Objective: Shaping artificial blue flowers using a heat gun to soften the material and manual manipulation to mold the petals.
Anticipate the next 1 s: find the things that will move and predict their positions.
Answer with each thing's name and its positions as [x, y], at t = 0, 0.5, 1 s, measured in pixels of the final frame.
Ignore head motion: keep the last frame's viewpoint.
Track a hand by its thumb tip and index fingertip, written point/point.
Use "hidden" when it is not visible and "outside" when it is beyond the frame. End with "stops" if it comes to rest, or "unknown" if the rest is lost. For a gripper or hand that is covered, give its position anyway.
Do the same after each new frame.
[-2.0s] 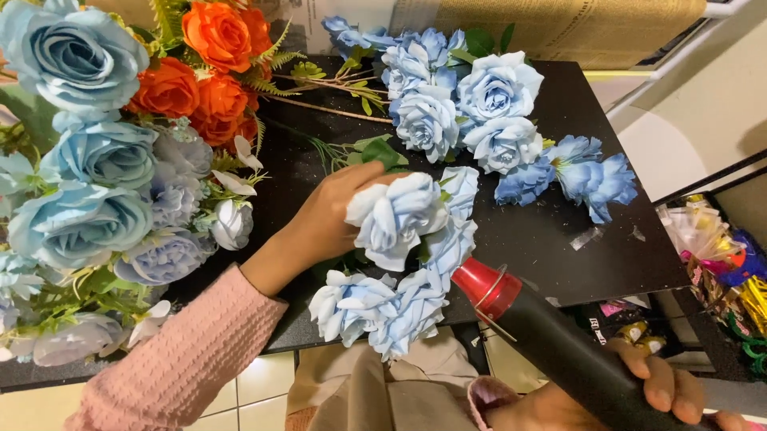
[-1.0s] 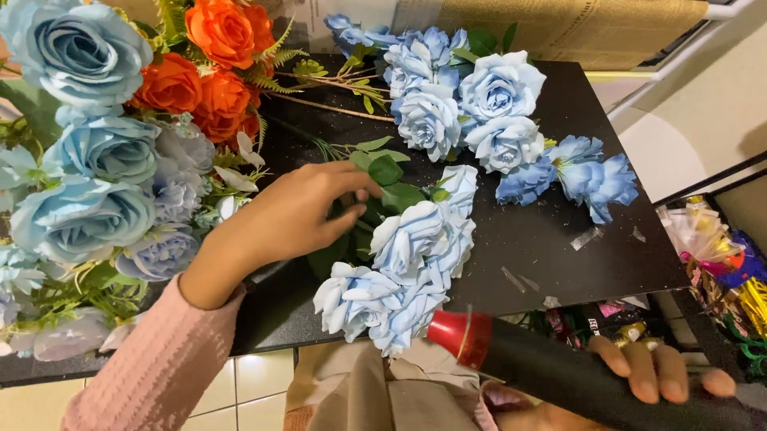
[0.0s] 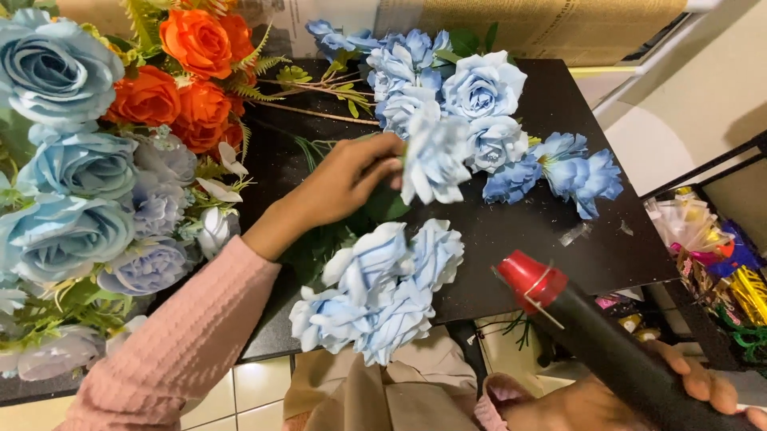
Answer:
bunch of pale blue roses with green leaves: [378, 245] [364, 272] [362, 269]
left hand: [399, 166]/[408, 171] [379, 231]/[401, 197] [380, 221]/[394, 210]

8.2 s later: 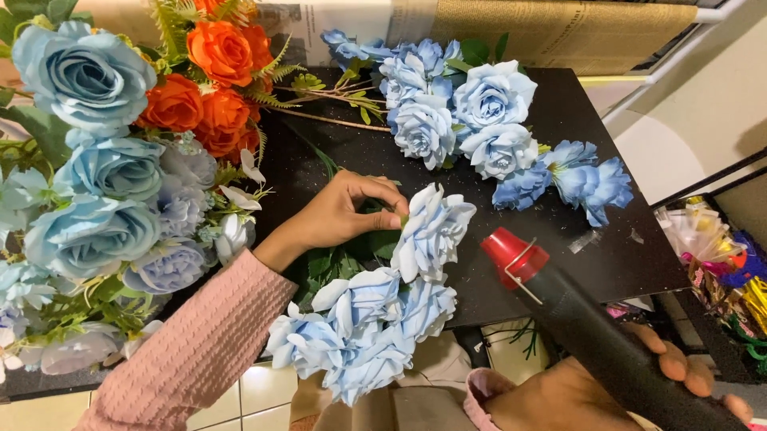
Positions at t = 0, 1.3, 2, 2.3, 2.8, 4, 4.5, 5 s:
black heat gun with red nozzle: hidden [593, 348] [599, 335] [601, 335] [592, 264] [552, 234] stops
bunch of pale blue roses with green leaves: [369, 281] [372, 279] [371, 279] [371, 282] [367, 270] stops

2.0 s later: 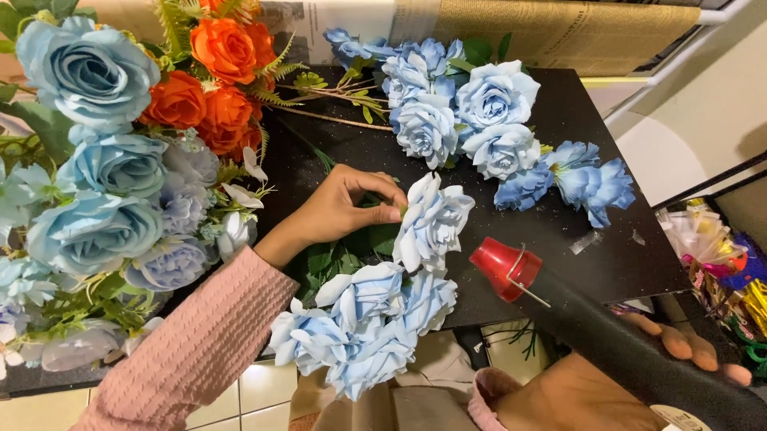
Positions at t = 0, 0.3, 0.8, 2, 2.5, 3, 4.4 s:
black heat gun with red nozzle: [599, 335] [601, 335] [593, 265] [553, 234] [552, 233] [548, 232] [559, 200]
bunch of pale blue roses with green leaves: [372, 278] [371, 280] [368, 268] [368, 263] [368, 263] [368, 263] [364, 250]
right hand: outside/[739, 379] [712, 415]/[735, 367] [685, 303]/[680, 277] [612, 231]/[602, 275] [612, 231]/[587, 253] [604, 238]/[605, 263] [404, 130]/[385, 98]

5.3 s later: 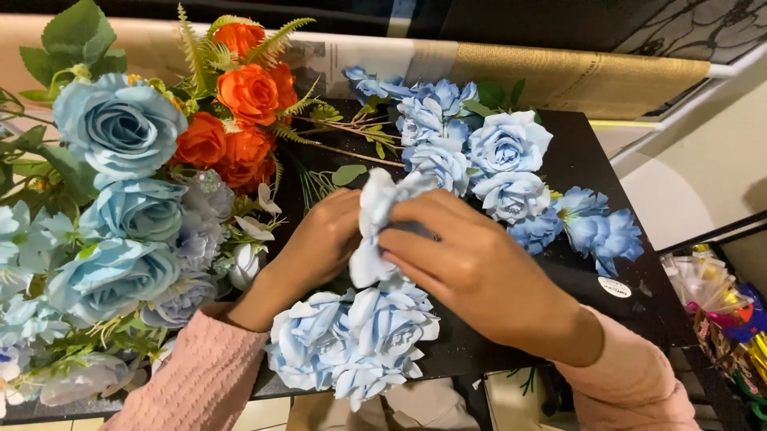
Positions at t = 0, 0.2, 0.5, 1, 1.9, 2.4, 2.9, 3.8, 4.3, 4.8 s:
left hand: [368, 219]/[380, 224] [375, 219]/[381, 222] [378, 223]/[382, 227] [370, 223]/[386, 219] [388, 230]/[389, 228] [352, 222]/[376, 221] [357, 218]/[378, 219] [378, 229]/[378, 231] [382, 224]/[397, 216] [386, 224]/[409, 216]
right hand: [386, 258]/[381, 243] [389, 262]/[373, 237] [395, 259]/[378, 237] [384, 264]/[373, 251] [369, 289]/[356, 281] [429, 210]/[425, 191] [422, 223]/[412, 164] [370, 288]/[341, 209] [409, 262]/[406, 199] [454, 258]/[439, 225]

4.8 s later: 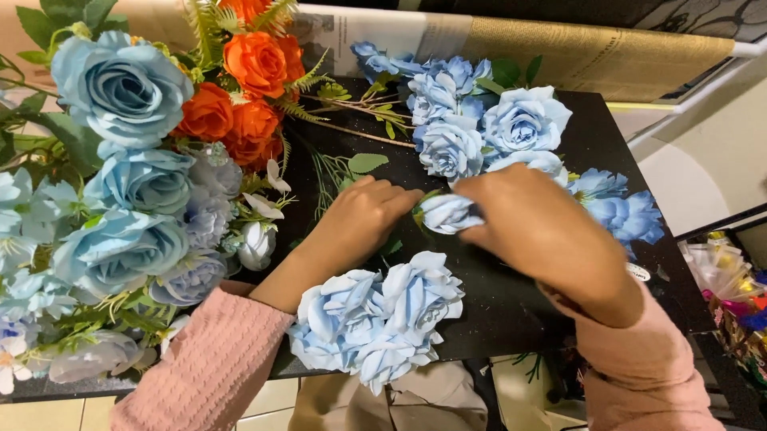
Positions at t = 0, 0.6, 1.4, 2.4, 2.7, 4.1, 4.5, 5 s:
left hand: [395, 205]/[419, 197] [409, 206]/[412, 205] [383, 193]/[401, 202] [399, 204]/[413, 199] [404, 205]/[416, 193] [418, 232]/[423, 200] [397, 197]/[411, 188] [398, 199]/[407, 189]
right hand: [467, 239]/[451, 205] [410, 239]/[411, 209] [489, 218]/[501, 230] [446, 258]/[466, 219] [416, 243]/[365, 136] [387, 257]/[376, 205] [443, 204]/[450, 196] [437, 196]/[439, 191]

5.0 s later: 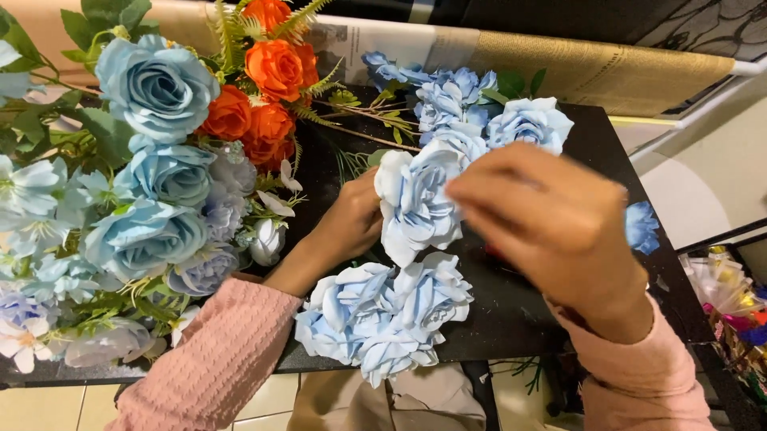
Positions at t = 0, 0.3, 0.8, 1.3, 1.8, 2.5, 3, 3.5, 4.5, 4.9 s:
bunch of pale blue roses with green leaves: [388, 271] [388, 271] [388, 270] [389, 271] [391, 271] [389, 271] [391, 271] [392, 272] [392, 274] [408, 265]
left hand: [406, 202]/[415, 193] [407, 204]/[412, 194] [409, 203]/[409, 204] [406, 199]/[408, 203] [409, 202]/[408, 208] [416, 211]/[420, 200] [417, 210]/[421, 200] [418, 212]/[424, 199] [437, 215]/[465, 177] [436, 228]/[450, 221]
right hand: [447, 196]/[449, 191] [460, 191]/[463, 179] [455, 182]/[455, 173] [419, 243]/[404, 186] [433, 254]/[400, 207] [441, 217]/[422, 208] [446, 203]/[431, 202] [444, 212]/[443, 199] [432, 304]/[429, 294] [461, 178]/[452, 176]

